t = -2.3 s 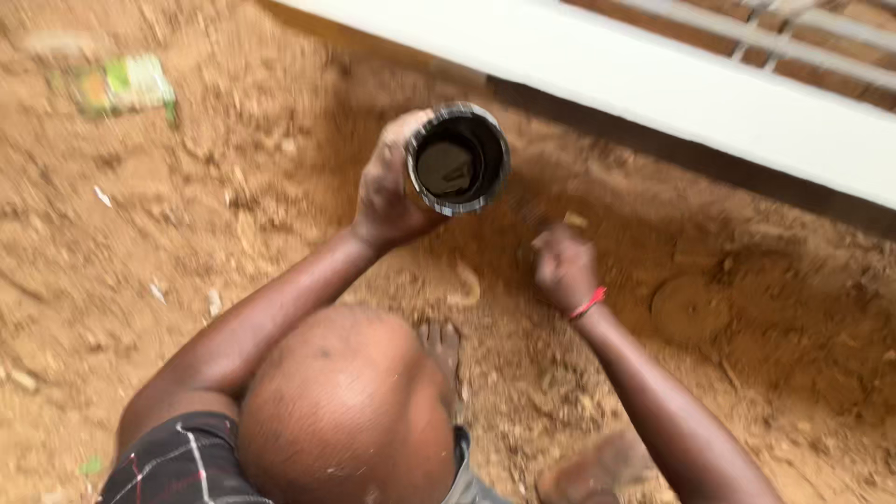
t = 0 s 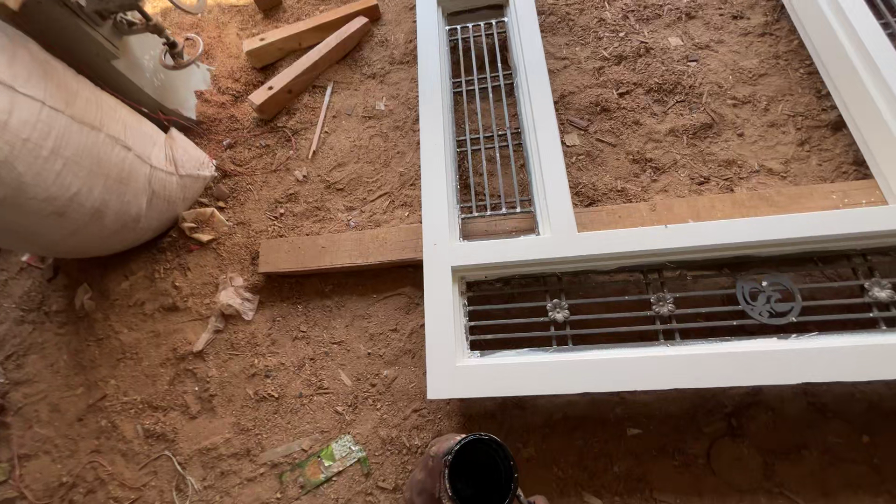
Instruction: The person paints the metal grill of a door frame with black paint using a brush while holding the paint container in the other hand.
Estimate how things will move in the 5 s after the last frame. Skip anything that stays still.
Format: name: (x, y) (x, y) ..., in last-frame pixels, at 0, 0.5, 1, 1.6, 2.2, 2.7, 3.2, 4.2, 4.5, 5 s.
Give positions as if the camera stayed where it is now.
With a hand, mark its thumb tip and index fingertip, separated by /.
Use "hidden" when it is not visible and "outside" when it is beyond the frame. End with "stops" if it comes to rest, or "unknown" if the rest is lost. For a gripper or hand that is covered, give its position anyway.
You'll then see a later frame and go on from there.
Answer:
blue can of black paint: (479, 470) (478, 424) (527, 411) (542, 449) outside outside (599, 478) (605, 464) (590, 433) (491, 413)
black-handled paintbrush: hidden hidden hidden outside outside outside outside outside outside (587, 467)
left hand: (494, 466)/(469, 422) (491, 449)/(469, 394) (513, 445)/(520, 388) (526, 467)/(545, 412) outside/(621, 480) outside/(623, 481) (576, 483)/(599, 440) (578, 469)/(592, 423) (570, 451)/(571, 398) (497, 460)/(476, 402)

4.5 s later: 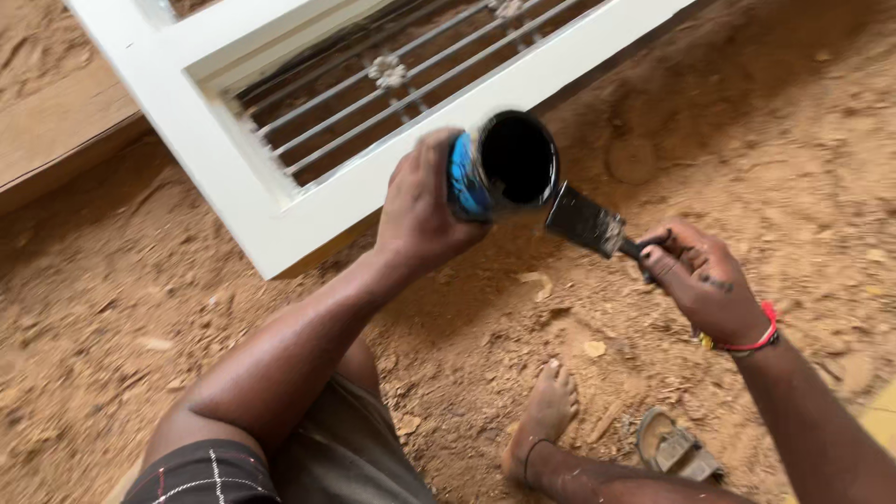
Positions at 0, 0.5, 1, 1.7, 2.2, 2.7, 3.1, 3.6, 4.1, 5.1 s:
blue can of black paint: (504, 165) (329, 182) (238, 355) (262, 318) (274, 328) (278, 324) (278, 325) (279, 329) (281, 332) (303, 328)
black-handled paintbrush: (610, 237) (516, 235) (399, 268) (348, 273) (343, 259) (348, 253) (345, 261) (350, 269) (338, 264) (359, 247)
left hand: (489, 213)/(456, 127) (385, 259)/(286, 175) (287, 403)/(231, 344) (300, 338)/(232, 322) (311, 350)/(236, 332) (311, 346)/(239, 329) (312, 351)/(237, 334) (312, 350)/(236, 333) (313, 354)/(244, 334) (330, 356)/(263, 332)
right hand: (648, 254)/(639, 257) (536, 261)/(540, 253) (417, 276)/(423, 275) (370, 281)/(376, 279) (372, 268)/(378, 273) (366, 270)/(373, 273) (361, 276)/(370, 278) (365, 273)/(373, 275) (361, 274)/(369, 278) (375, 266)/(378, 270)

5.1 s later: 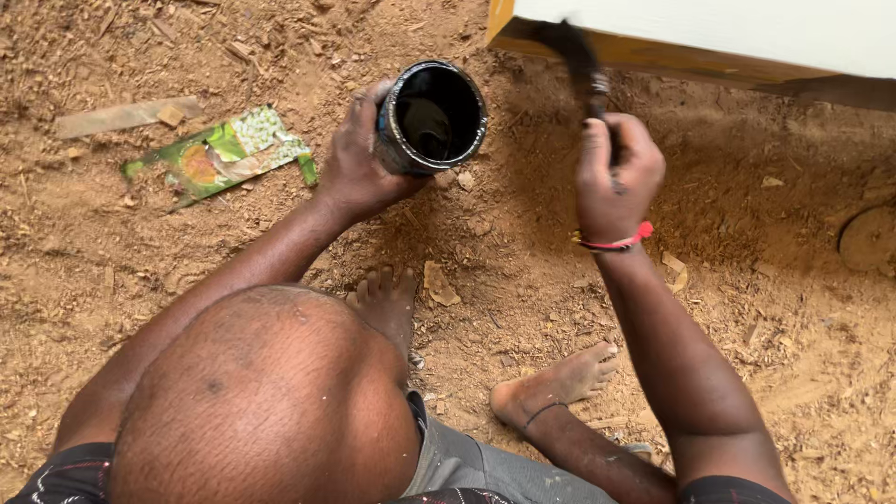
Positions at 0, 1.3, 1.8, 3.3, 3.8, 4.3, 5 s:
blue can of black paint: (431, 119) (470, 154) (521, 237) (548, 169) (524, 151) (495, 150) (475, 137)
black-handled paintbrush: (595, 84) (692, 195) (647, 300) (625, 196) (623, 190) (609, 194) (606, 132)
left hand: (433, 176)/(386, 84) (464, 200)/(450, 112) (483, 266)/(538, 179) (517, 202)/(547, 114) (504, 201)/(518, 105) (476, 200)/(482, 101) (464, 201)/(452, 88)
right hand: (589, 125)/(584, 132) (709, 238)/(699, 233) (713, 368)/(707, 300) (672, 222)/(670, 206) (679, 248)/(654, 211) (641, 228)/(648, 204) (618, 177)/(622, 153)

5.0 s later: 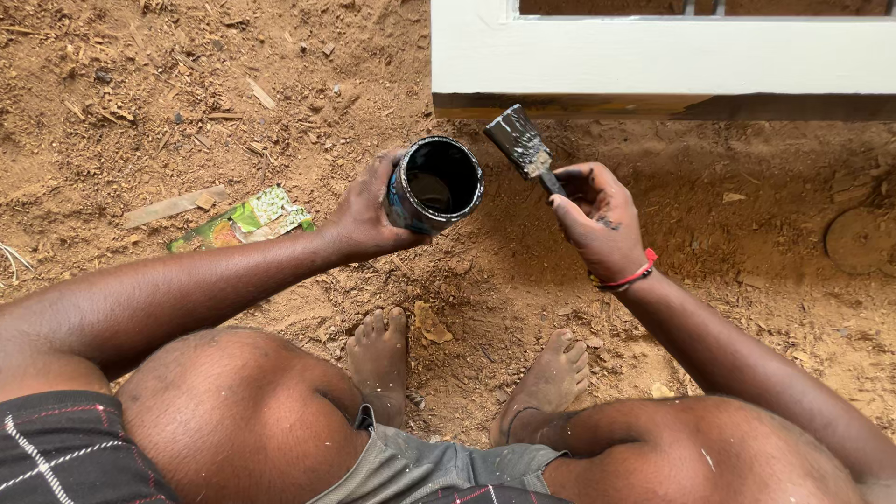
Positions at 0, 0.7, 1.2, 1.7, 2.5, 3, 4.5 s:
blue can of black paint: (434, 185) (460, 186) (487, 184) (485, 190) (485, 194) (483, 196) (461, 215)
black-handled paintbrush: (538, 165) (540, 149) (571, 146) (594, 142) (637, 143) (672, 144) (642, 138)
left hand: (431, 238)/(410, 150) (453, 231)/(437, 151) (478, 221)/(466, 152) (475, 229)/(462, 161) (475, 237)/(462, 162) (472, 243)/(461, 164) (451, 262)/(444, 179)
right hand: (555, 201)/(556, 181) (558, 180)/(561, 161) (586, 178)/(591, 160) (609, 175)/(613, 160) (650, 175)/(656, 163) (683, 178)/(689, 167) (641, 175)/(647, 148)

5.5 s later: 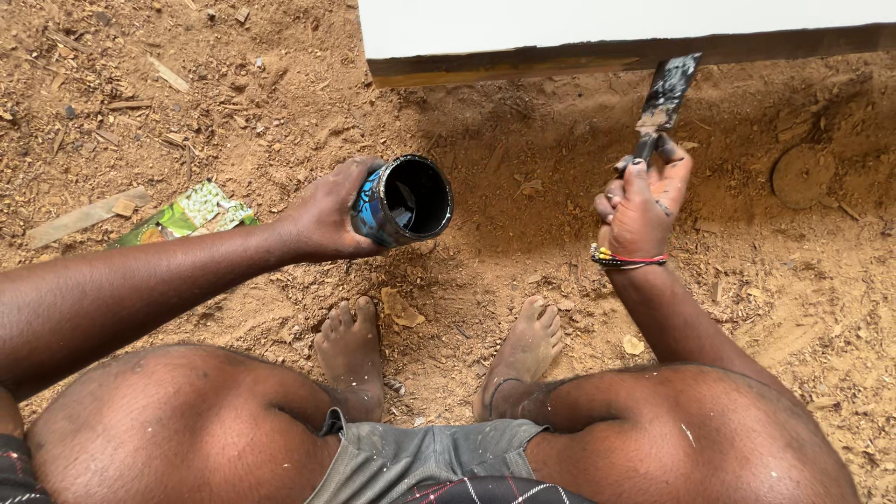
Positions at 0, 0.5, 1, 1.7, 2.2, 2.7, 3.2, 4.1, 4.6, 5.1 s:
blue can of black paint: (403, 202) (390, 222) (396, 227) (395, 231) (407, 228) (362, 133) (211, 41) (245, 39) (262, 49) (280, 55)
black-handled paintbrush: (654, 120) (507, 90) (427, 126) (475, 106) (616, 160) (473, 134) (413, 121) (486, 116) (431, 126) (395, 125)
left hand: (393, 250)/(385, 165) (378, 270)/(374, 187) (380, 271)/(383, 192) (378, 275)/(388, 195) (389, 268)/(397, 186) (364, 189)/(326, 102) (269, 87)/(164, 17) (277, 68)/(199, 2) (293, 71)/(229, 7) (306, 81)/(246, 14)
right hand: (629, 160)/(655, 137) (494, 142)/(511, 110) (449, 175)/(447, 139) (494, 161)/(492, 129) (621, 194)/(617, 160) (501, 164)/(507, 140) (411, 147)/(408, 134) (479, 154)/(474, 143) (418, 162)/(412, 149) (412, 174)/(409, 154)

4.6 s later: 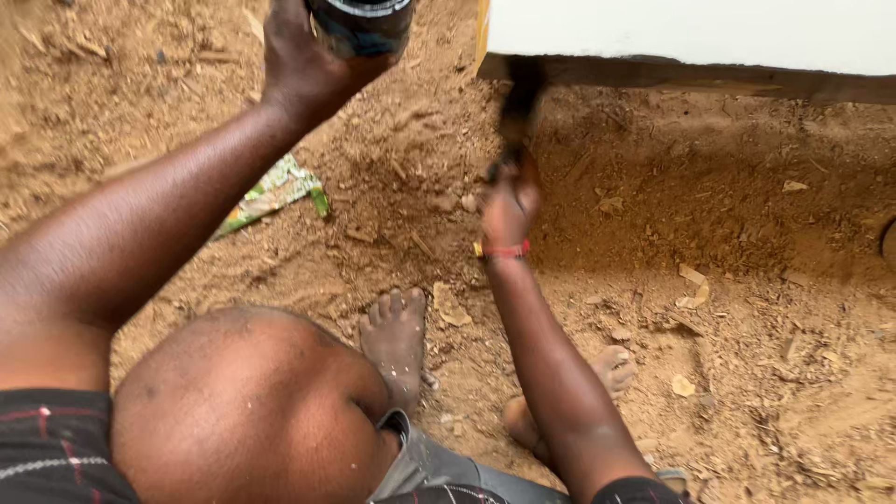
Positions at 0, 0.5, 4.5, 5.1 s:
blue can of black paint: (361, 21) (377, 29) hidden (378, 60)
black-handled paintbrush: (515, 125) (477, 117) (607, 124) (686, 135)
right hand: (493, 160)/(489, 145) (485, 172)/(485, 150) (575, 164)/(590, 142) (672, 154)/(674, 146)

